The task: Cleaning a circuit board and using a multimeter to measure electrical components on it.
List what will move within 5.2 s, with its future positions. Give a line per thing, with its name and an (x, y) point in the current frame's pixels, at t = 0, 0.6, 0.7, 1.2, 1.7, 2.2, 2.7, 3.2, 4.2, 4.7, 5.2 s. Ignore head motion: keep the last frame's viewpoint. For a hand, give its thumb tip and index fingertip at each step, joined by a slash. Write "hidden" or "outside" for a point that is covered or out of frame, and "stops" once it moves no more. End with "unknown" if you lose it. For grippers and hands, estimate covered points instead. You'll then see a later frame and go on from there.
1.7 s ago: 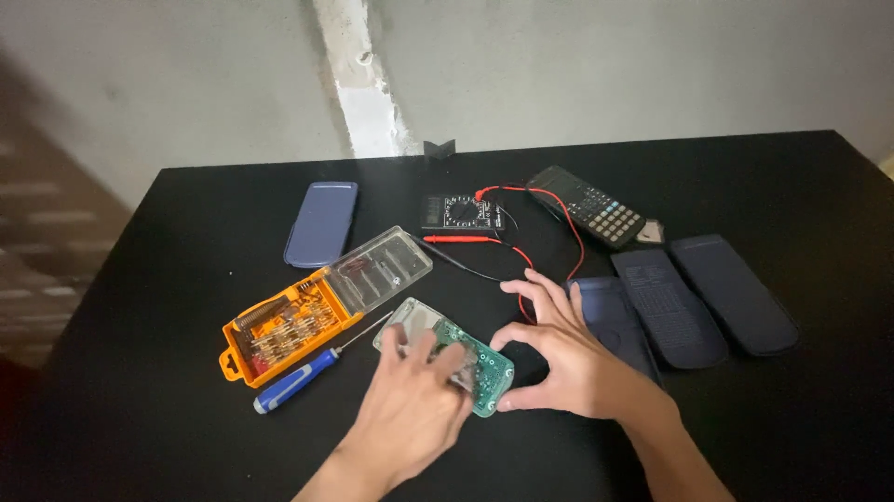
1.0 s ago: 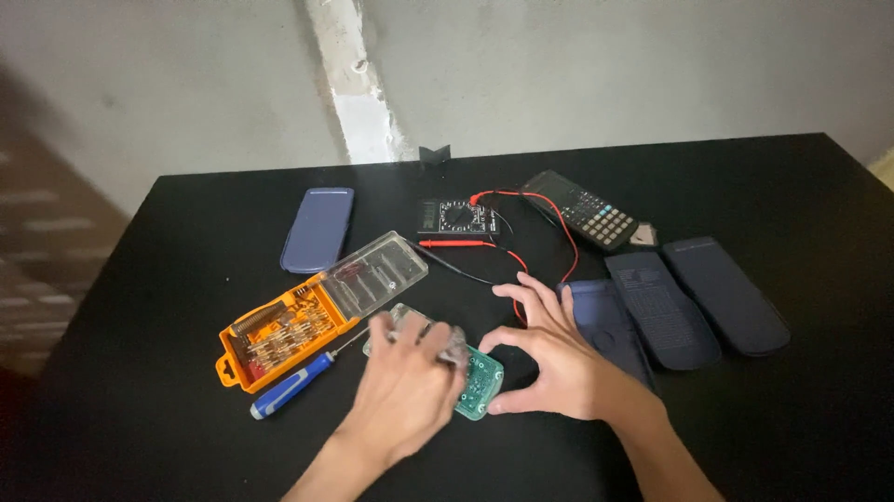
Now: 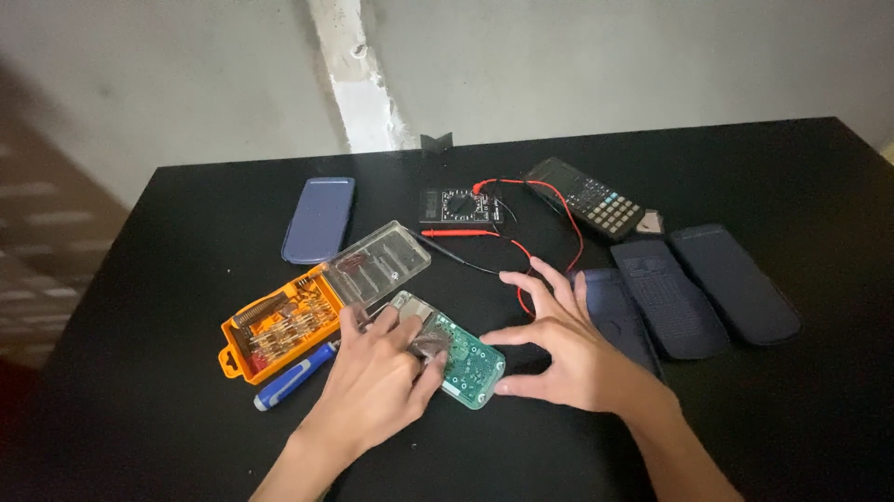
opened calculator with green circuit board: (446, 350) (439, 345) (437, 346) (431, 365) (412, 356) (440, 363) (389, 391) (426, 361) (458, 366) (489, 385) (489, 385)
gray cleaning cloth: (429, 339) (423, 340) (423, 340) (418, 346) (458, 381) (296, 309) (356, 373) (355, 352) (314, 319) (286, 265) (294, 266)
left hand: (446, 359)/(408, 374) (446, 357)/(404, 372) (444, 357)/(400, 369) (452, 394)/(402, 376) (476, 413)/(456, 387) (306, 315)/(276, 358) (357, 297)/(381, 374) (367, 341)/(350, 369) (323, 297)/(278, 356) (294, 283)/(328, 305) (300, 285)/(329, 329)
right hand: (496, 391)/(479, 352) (479, 392)/(478, 340) (476, 391)/(471, 339) (478, 406)/(460, 349) (476, 402)/(464, 348) (516, 397)/(494, 342) (371, 339)/(388, 335) (409, 398)/(411, 335) (439, 397)/(472, 347) (402, 279)/(370, 237) (402, 274)/(386, 252)

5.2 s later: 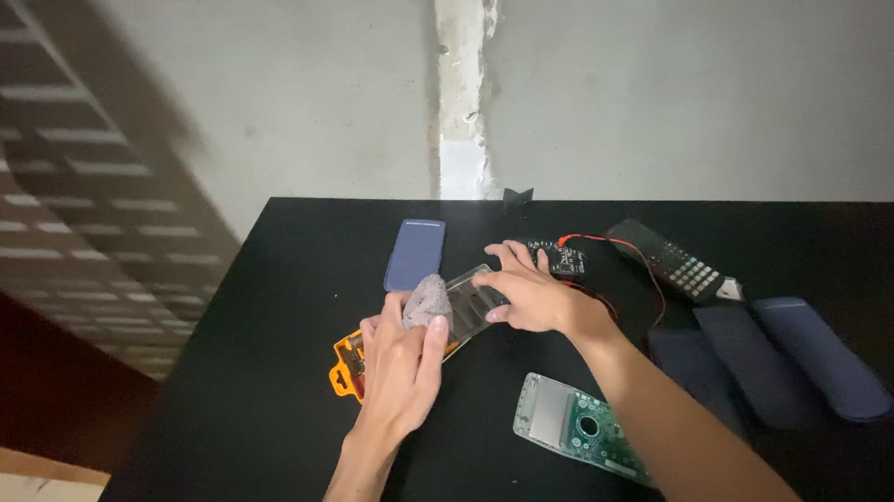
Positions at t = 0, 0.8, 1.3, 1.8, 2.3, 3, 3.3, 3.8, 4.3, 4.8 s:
gray cleaning cloth: (426, 301) (438, 311) (533, 347) (543, 340) (535, 358) (533, 372) (506, 331) (543, 359) (549, 388) (537, 393)
small black battery: hidden (519, 299) (559, 343) (556, 347) hidden hidden hidden (508, 328) hidden hidden
left hand: (438, 319)/(444, 361) (431, 315)/(436, 299) (525, 372)/(532, 337) (544, 355)/(535, 369) (563, 402)/(547, 351) (526, 368)/(517, 349) (497, 332)/(500, 328) (507, 346)/(519, 320) (536, 385)/(533, 377) (536, 364)/(533, 380)
right hand: (495, 315)/(480, 294) (508, 295)/(513, 262) (576, 348)/(578, 313) (570, 349)/(577, 322) (562, 358)/(568, 334) (551, 359)/(554, 340) (493, 443)/(483, 427) (556, 384)/(550, 335) (540, 372)/(536, 362) (581, 399)/(563, 386)

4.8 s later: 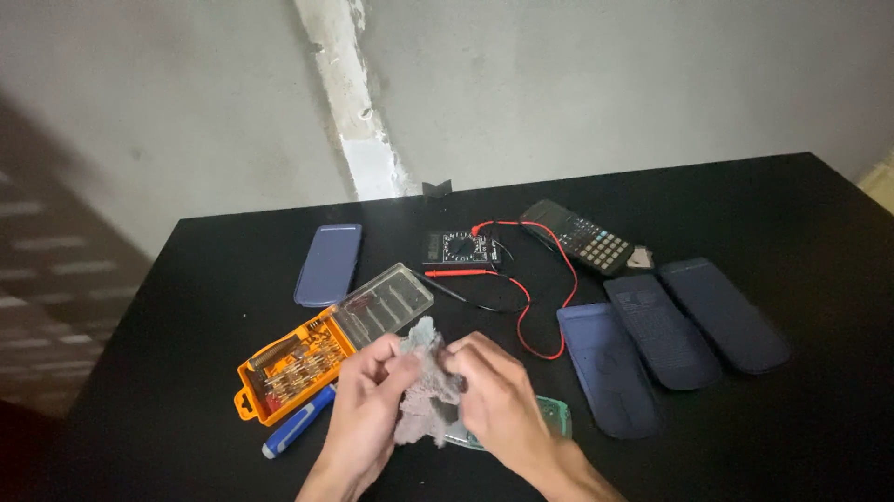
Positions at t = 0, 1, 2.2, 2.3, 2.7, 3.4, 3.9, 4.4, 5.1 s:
gray cleaning cloth: (426, 383) (461, 384) (462, 394) (457, 397) (441, 377) (453, 393) (451, 390) (446, 382) (446, 390)
left hand: (426, 354)/(422, 371) (443, 386)/(447, 393) (447, 366)/(426, 394) (452, 372)/(442, 384) (424, 365)/(424, 377) (433, 384)/(431, 389) (431, 382)/(414, 399) (424, 378)/(417, 391) (424, 357)/(424, 373)
right hand: (474, 383)/(448, 373) (484, 392)/(488, 377) (461, 351)/(506, 362) (462, 365)/(503, 365) (464, 377)/(456, 379) (473, 396)/(485, 383) (444, 391)/(473, 389) (464, 388)/(480, 383) (465, 371)/(479, 327)

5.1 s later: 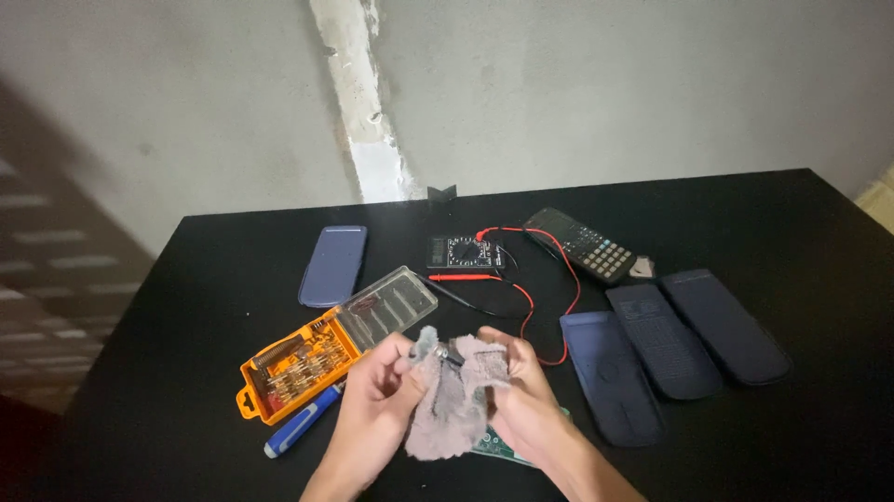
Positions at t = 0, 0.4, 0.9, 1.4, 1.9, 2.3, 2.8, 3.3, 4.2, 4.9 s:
opened calculator with green circuit board: (499, 438) (499, 438) (499, 438) (499, 438) (499, 438) (493, 402) stops
gray cleaning cloth: (451, 396) (450, 379) (419, 389) (360, 295) (377, 301) stops
small black battery: (450, 357) (425, 353) (370, 356) (385, 354) (399, 353) (441, 356) (458, 367) (460, 365) hidden (456, 368)
left hand: (432, 362)/(431, 378) (432, 370)/(438, 342) (398, 349)/(406, 349) (292, 312)/(301, 305) (407, 356)/(410, 341) (437, 370)/(435, 356) (458, 386)/(454, 372) (450, 387)/(458, 375) (443, 397)/(448, 402) (450, 375)/(460, 370)
right hand: (469, 377)/(484, 333) (442, 380)/(471, 378) (418, 389)/(414, 372) (373, 292)/(374, 285) (455, 444)/(447, 360) (465, 422)/(470, 339) (457, 417)/(474, 336) (458, 420)/(474, 341) (468, 418)/(472, 352) (460, 429)/(471, 343)

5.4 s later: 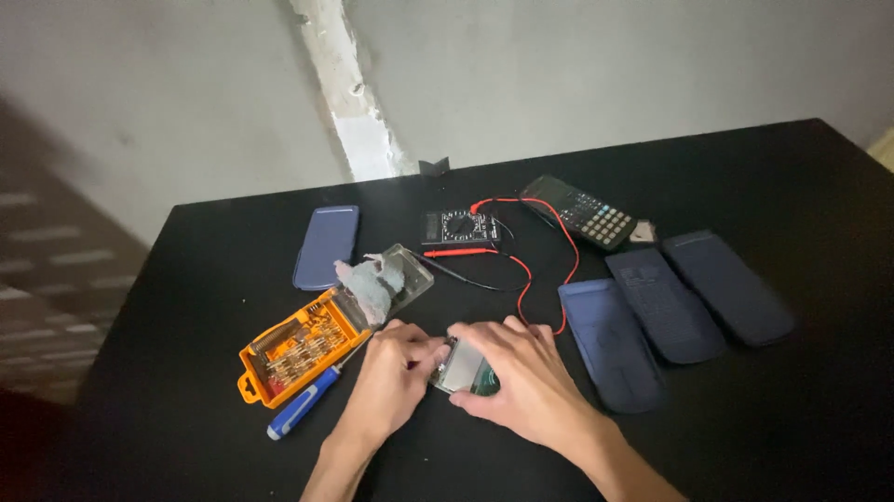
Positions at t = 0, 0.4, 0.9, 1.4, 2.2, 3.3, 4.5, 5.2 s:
opened calculator with green circuit board: (485, 378) (491, 373) (490, 377) (502, 394) (502, 394) (502, 394) (507, 394) (501, 407)
gray cleaning cloth: (369, 286) (369, 286) (369, 286) (369, 286) (369, 286) (377, 272) (463, 386) (407, 393)
small black battery: (446, 365) (443, 383) (443, 383) (443, 383) (443, 383) (443, 383) hidden (455, 355)
left hand: (446, 349)/(448, 366) (391, 313)/(401, 321) (409, 322)/(417, 313) (400, 316)/(411, 316) (402, 317)/(410, 311) (382, 289)/(378, 292) (461, 385)/(470, 366) (431, 361)/(404, 378)
right hand: (458, 400)/(450, 334) (458, 396)/(445, 369) (460, 397)/(448, 370) (440, 369)/(441, 339) (435, 395)/(441, 335) (499, 271)/(468, 271) (488, 427)/(472, 353) (461, 360)/(457, 337)

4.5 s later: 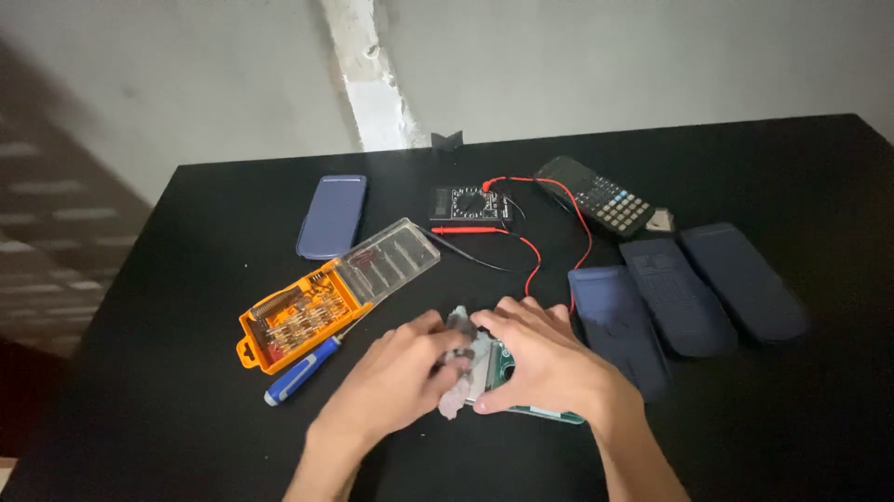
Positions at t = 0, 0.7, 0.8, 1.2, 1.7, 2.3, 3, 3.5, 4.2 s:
opened calculator with green circuit board: (507, 376) (499, 390) (498, 391) (496, 387) (497, 390) (485, 381) stops
gray cleaning cloth: (462, 365) (404, 370) (404, 371) (406, 370) (442, 336) (426, 313) (321, 317) stops
left hand: (460, 364)/(471, 346) (432, 338)/(403, 355) (430, 335)/(408, 340) (433, 333)/(409, 341) (447, 343)/(456, 322) (422, 300)/(409, 314) (445, 327)/(431, 319) (438, 325)/(431, 323) (439, 326)/(426, 334)
right hand: (485, 409)/(473, 333) (461, 340)/(459, 316) (453, 324)/(455, 315) (451, 328)/(461, 321) (458, 329)/(466, 322) (437, 318)/(437, 288) (463, 220)/(456, 161) (443, 263)/(464, 189) (462, 231)/(478, 177)

